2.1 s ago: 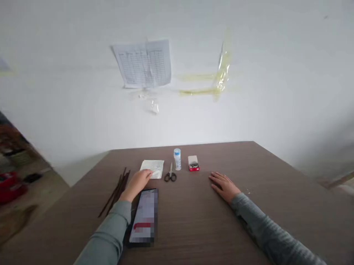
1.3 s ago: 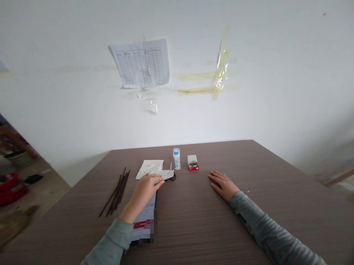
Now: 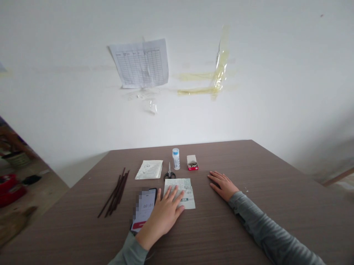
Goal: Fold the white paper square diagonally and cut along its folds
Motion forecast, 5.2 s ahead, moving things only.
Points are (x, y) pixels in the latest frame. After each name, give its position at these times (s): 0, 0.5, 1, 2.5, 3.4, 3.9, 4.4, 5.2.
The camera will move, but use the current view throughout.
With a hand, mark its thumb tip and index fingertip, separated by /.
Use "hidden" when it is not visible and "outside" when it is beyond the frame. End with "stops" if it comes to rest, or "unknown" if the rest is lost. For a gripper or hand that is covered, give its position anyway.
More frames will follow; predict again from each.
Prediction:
white printed paper square: (179, 193) (190, 196) (190, 196) (193, 194) stops
left hand: (180, 206)/(185, 192) (187, 204)/(190, 189) (190, 203)/(190, 189) (188, 203)/(192, 189) (187, 204)/(185, 187) (183, 201)/(187, 193) (184, 205)/(187, 195) (184, 199)/(187, 198)
right hand: (210, 184)/(205, 178) (210, 184)/(204, 176) (193, 201)/(184, 189) (196, 203)/(187, 190) (202, 201)/(201, 182) (201, 204)/(195, 195) (201, 205)/(197, 193) (201, 190)/(200, 196)

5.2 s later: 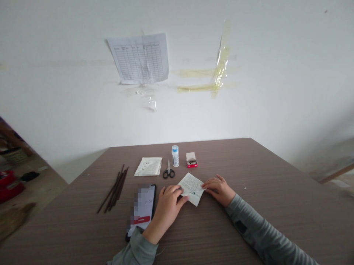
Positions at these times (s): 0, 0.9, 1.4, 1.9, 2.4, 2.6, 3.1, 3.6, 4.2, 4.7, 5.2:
right hand: (200, 187)/(200, 193) (207, 186)/(203, 184) (207, 185)/(201, 186) stops

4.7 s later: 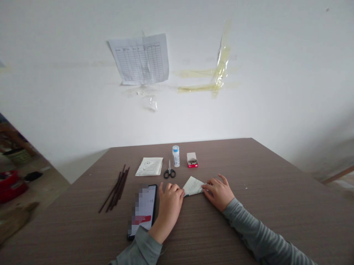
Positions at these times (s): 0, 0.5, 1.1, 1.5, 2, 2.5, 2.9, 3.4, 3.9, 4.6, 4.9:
left hand: (179, 192)/(185, 196) (179, 192)/(184, 196) (182, 191)/(188, 189) (184, 190)/(188, 191) (186, 190)/(191, 188) (186, 190)/(193, 189) (188, 191)/(192, 188) stops
right hand: (205, 188)/(200, 189) (205, 187)/(200, 189) (204, 187)/(201, 190) (204, 187)/(201, 189) (204, 187)/(201, 190) (204, 187)/(201, 190) (202, 188)/(201, 188) (200, 190)/(201, 188) (205, 190)/(202, 184) (211, 189)/(210, 182) (215, 190)/(211, 182)

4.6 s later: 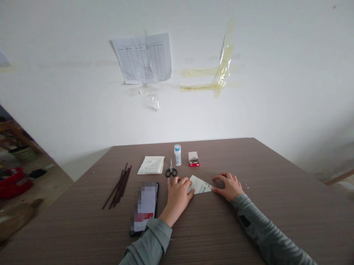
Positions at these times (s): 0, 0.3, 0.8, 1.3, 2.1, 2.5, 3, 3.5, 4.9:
left hand: (190, 190)/(194, 185) (190, 190)/(194, 186) (190, 190)/(194, 186) (191, 191)/(195, 187) (194, 192)/(195, 186) (194, 192)/(195, 185) (193, 192)/(194, 185) (193, 192)/(194, 185) (180, 193)/(186, 188)
right hand: (213, 187)/(212, 180) (217, 188)/(213, 181) (218, 187)/(207, 183) (201, 190)/(203, 186) (205, 190)/(203, 184) (214, 189)/(209, 183) (218, 190)/(212, 183) (204, 188)/(199, 182) (202, 190)/(199, 181)

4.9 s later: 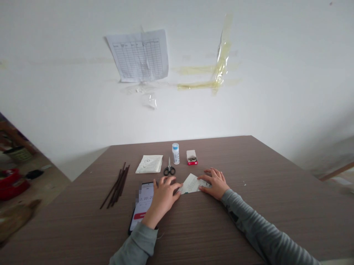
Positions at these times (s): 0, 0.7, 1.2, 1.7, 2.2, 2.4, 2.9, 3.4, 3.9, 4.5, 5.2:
left hand: (176, 192)/(183, 186) (172, 193)/(178, 183) (176, 189)/(182, 182) (187, 191)/(190, 181) (187, 191)/(189, 180) (187, 191)/(190, 180) (187, 191)/(188, 180) (186, 190)/(190, 182) (191, 190)/(191, 182) (188, 192)/(190, 181) (173, 192)/(179, 182)
right hand: (199, 188)/(196, 179) (201, 188)/(197, 179) (201, 188)/(198, 179) (200, 189)/(198, 180) (203, 190)/(199, 177) (210, 188)/(204, 174) (219, 185)/(211, 172) (205, 188)/(198, 179) (199, 190)/(198, 179) (203, 190)/(200, 180) (214, 188)/(207, 181)

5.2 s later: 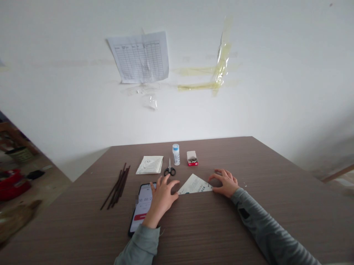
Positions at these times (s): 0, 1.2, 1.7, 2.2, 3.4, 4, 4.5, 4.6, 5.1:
left hand: (174, 193)/(179, 183) (187, 191)/(190, 185) (192, 191)/(191, 184) (187, 192)/(188, 184) (172, 194)/(177, 187) (187, 191)/(190, 184) (190, 190)/(189, 183) (189, 190)/(189, 183) (179, 191)/(181, 184)
right hand: (215, 189)/(208, 182) (201, 189)/(198, 182) (200, 189)/(198, 181) (203, 190)/(200, 181) (219, 187)/(213, 180) (203, 188)/(200, 183) (200, 189)/(201, 182) (201, 189)/(201, 181) (213, 186)/(211, 179)

